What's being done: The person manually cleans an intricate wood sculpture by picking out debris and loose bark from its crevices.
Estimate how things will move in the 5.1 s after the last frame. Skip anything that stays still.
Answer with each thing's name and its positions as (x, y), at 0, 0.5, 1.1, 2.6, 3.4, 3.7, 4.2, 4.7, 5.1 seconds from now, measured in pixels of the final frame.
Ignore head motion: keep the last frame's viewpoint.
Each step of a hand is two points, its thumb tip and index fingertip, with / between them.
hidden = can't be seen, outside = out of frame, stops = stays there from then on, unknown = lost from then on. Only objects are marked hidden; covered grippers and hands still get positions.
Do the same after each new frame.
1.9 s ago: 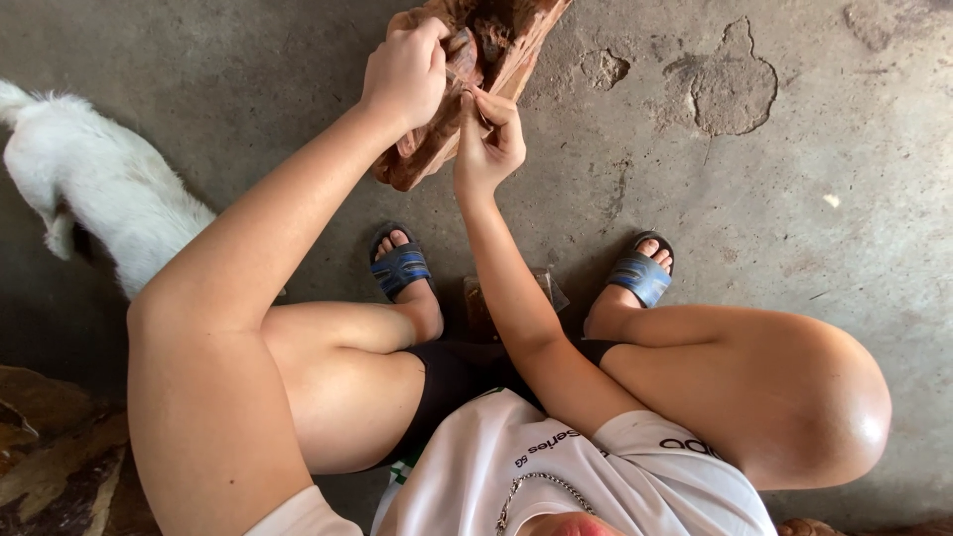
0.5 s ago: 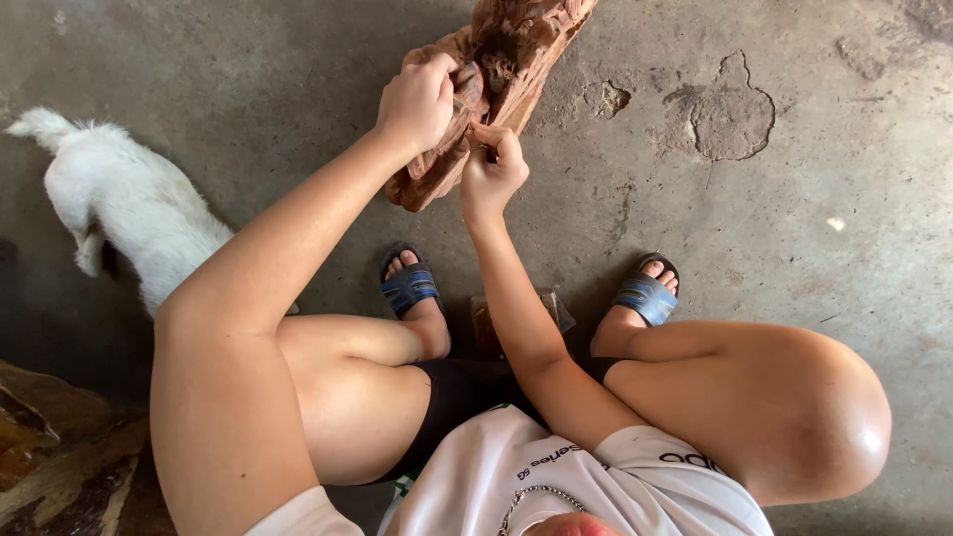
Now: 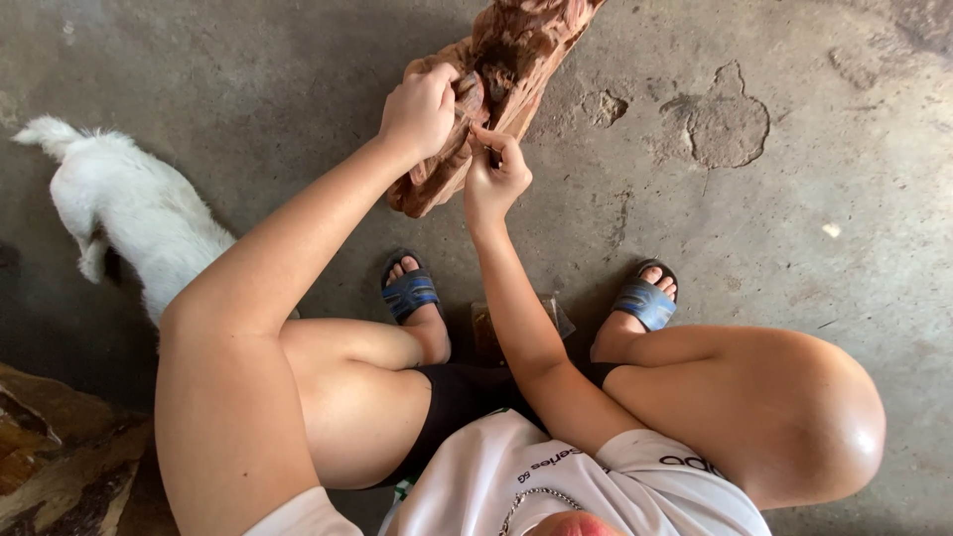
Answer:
small folded piece of sandpaper: (482, 144) (481, 144) (482, 151) (481, 146) (477, 148) (477, 147) (465, 169) (480, 163) (474, 144)
right hand: (476, 134)/(477, 133) (477, 141)/(480, 144) (476, 146)/(477, 145) (471, 134)/(474, 139) (469, 136)/(474, 150) (472, 137)/(473, 142) (458, 156)/(460, 159) (471, 149)/(476, 150) (473, 138)/(476, 148)

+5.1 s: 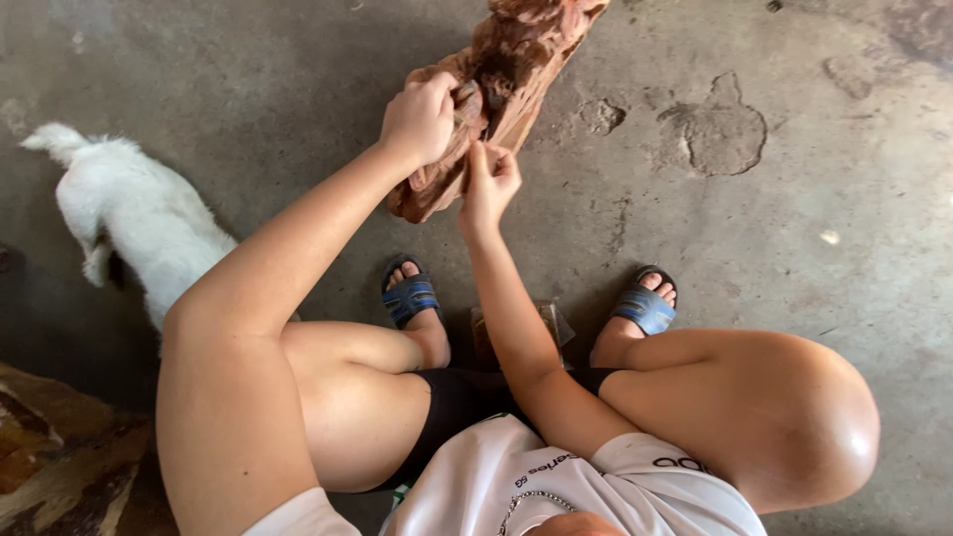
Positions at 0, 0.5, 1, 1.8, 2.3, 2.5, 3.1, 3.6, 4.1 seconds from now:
small folded piece of sandpaper: (478, 150) (492, 132) (487, 130) (481, 137) (482, 134) (490, 156) (485, 145) (484, 141) (498, 183)
right hand: (477, 144)/(480, 154) (488, 125)/(486, 136) (486, 124)/(477, 135) (483, 131)/(479, 144) (481, 131)/(481, 140) (501, 135)/(502, 139) (484, 143)/(482, 136) (483, 138)/(481, 137) (521, 160)/(512, 163)

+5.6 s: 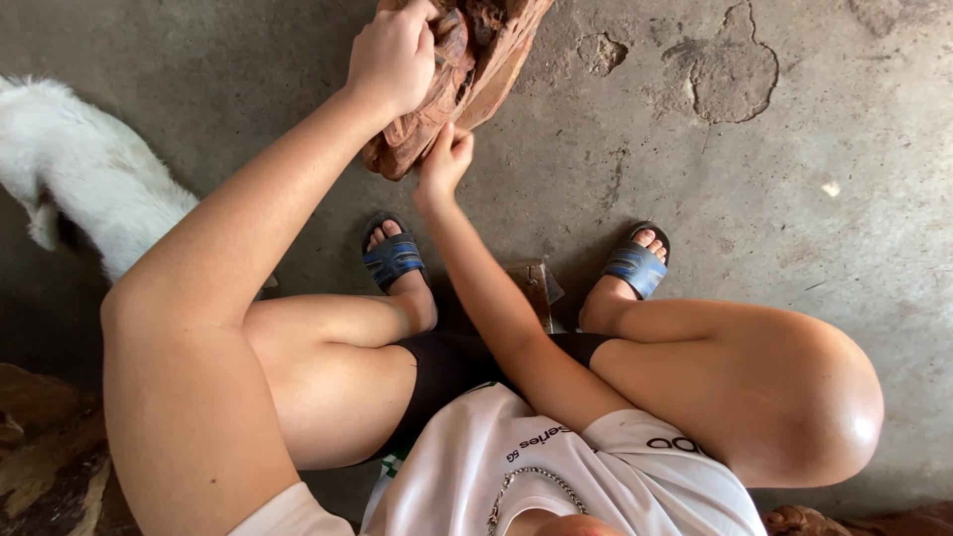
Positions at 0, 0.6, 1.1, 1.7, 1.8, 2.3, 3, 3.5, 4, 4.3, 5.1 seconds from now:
small folded piece of sandpaper: (442, 134) (454, 118) (431, 143) (426, 147) (425, 148) (431, 150) (431, 148) (432, 150) (438, 144) stops
left hand: (418, 24)/(430, 20) (448, 28)/(437, 33) (443, 43)/(429, 39) (440, 46)/(433, 32) (439, 44)/(434, 26) (439, 45)/(427, 38) (448, 42)/(432, 42) (444, 44)/(433, 37) (444, 44)/(430, 49) (448, 41)/(431, 47) (442, 40)/(429, 33)
right hand: (450, 125)/(444, 135) (467, 102)/(463, 116) (449, 121)/(448, 131) (445, 123)/(441, 135) (446, 124)/(443, 135) (448, 128)/(442, 135) (451, 127)/(446, 135) (451, 128)/(448, 140) (458, 119)/(456, 129) (453, 123)/(447, 130) (452, 119)/(444, 122)

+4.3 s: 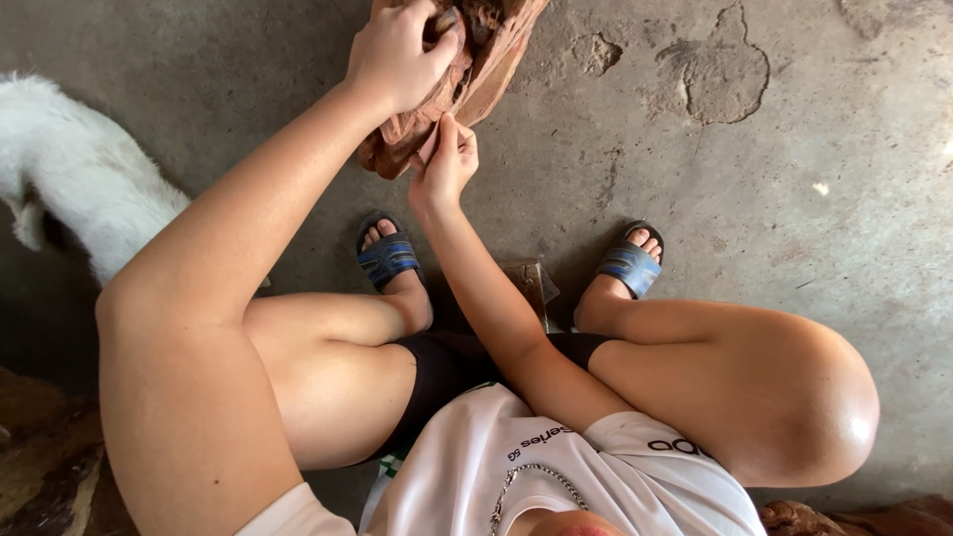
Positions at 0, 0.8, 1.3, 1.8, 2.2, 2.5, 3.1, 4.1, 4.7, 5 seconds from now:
small folded piece of sandpaper: (430, 143) (431, 136) (426, 133) (439, 135) (450, 138) (436, 139) stops
left hand: (449, 34)/(431, 40) (443, 33)/(429, 26) (446, 29)/(436, 27) (455, 46)/(432, 60) (454, 42)/(439, 45) (454, 35)/(438, 58) (453, 32)/(443, 31) (457, 25)/(434, 44) (455, 31)/(429, 53) (462, 33)/(425, 58)
right hand: (452, 118)/(445, 125) (450, 114)/(442, 116) (449, 109)/(441, 117) (455, 111)/(452, 124) (445, 132)/(447, 124) (434, 134)/(431, 130) (431, 129)/(425, 121) (441, 133)/(430, 127) (436, 124)/(429, 119) (434, 127)/(428, 127)

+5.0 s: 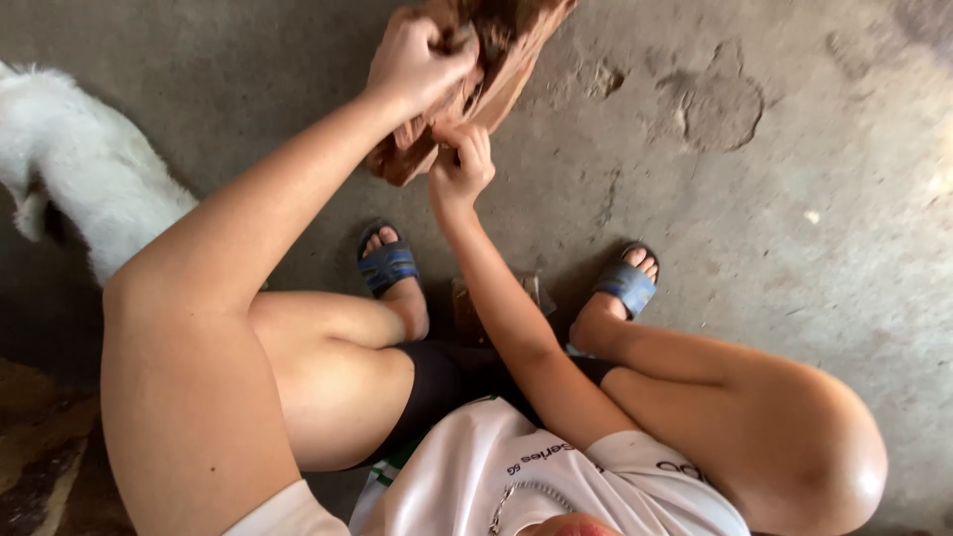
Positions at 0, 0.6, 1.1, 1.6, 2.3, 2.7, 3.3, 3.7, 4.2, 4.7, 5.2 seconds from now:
right hand: (442, 134)/(436, 132) (443, 133)/(439, 126) (448, 138)/(438, 130) (453, 137)/(446, 127) (458, 122)/(447, 123) (458, 126)/(448, 118) (449, 134)/(440, 124) (468, 126)/(465, 124) (455, 127)/(453, 140) (451, 130)/(445, 133) (442, 134)/(435, 132)

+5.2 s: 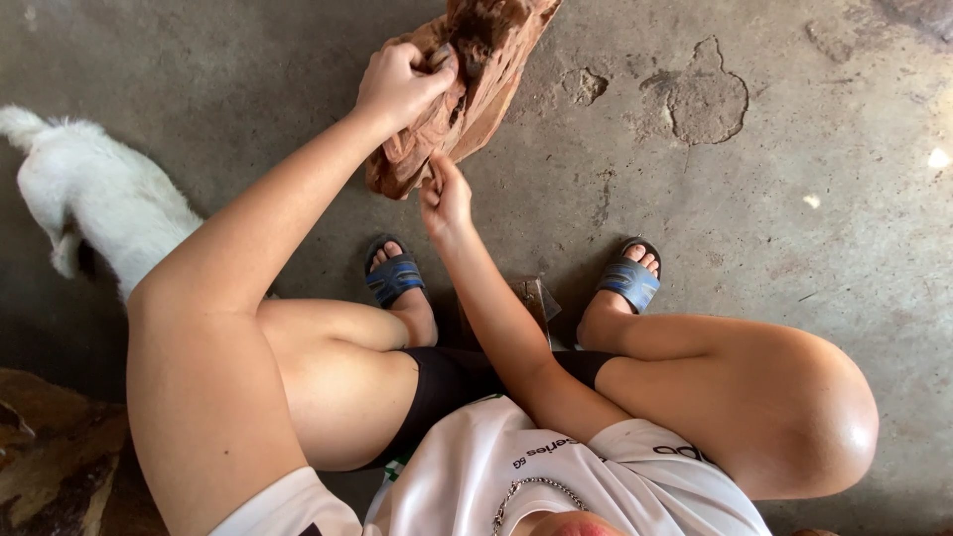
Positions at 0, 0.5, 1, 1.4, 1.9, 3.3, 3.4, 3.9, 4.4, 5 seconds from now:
small folded piece of sandpaper: (433, 170) (431, 167) (442, 162) (430, 174) (431, 174) (440, 153) (442, 152) (433, 157) (432, 161) (441, 152)
right hand: (441, 155)/(435, 154) (443, 152)/(436, 153) (454, 145)/(451, 155) (444, 152)/(436, 163) (445, 153)/(438, 168) (457, 133)/(454, 137) stops

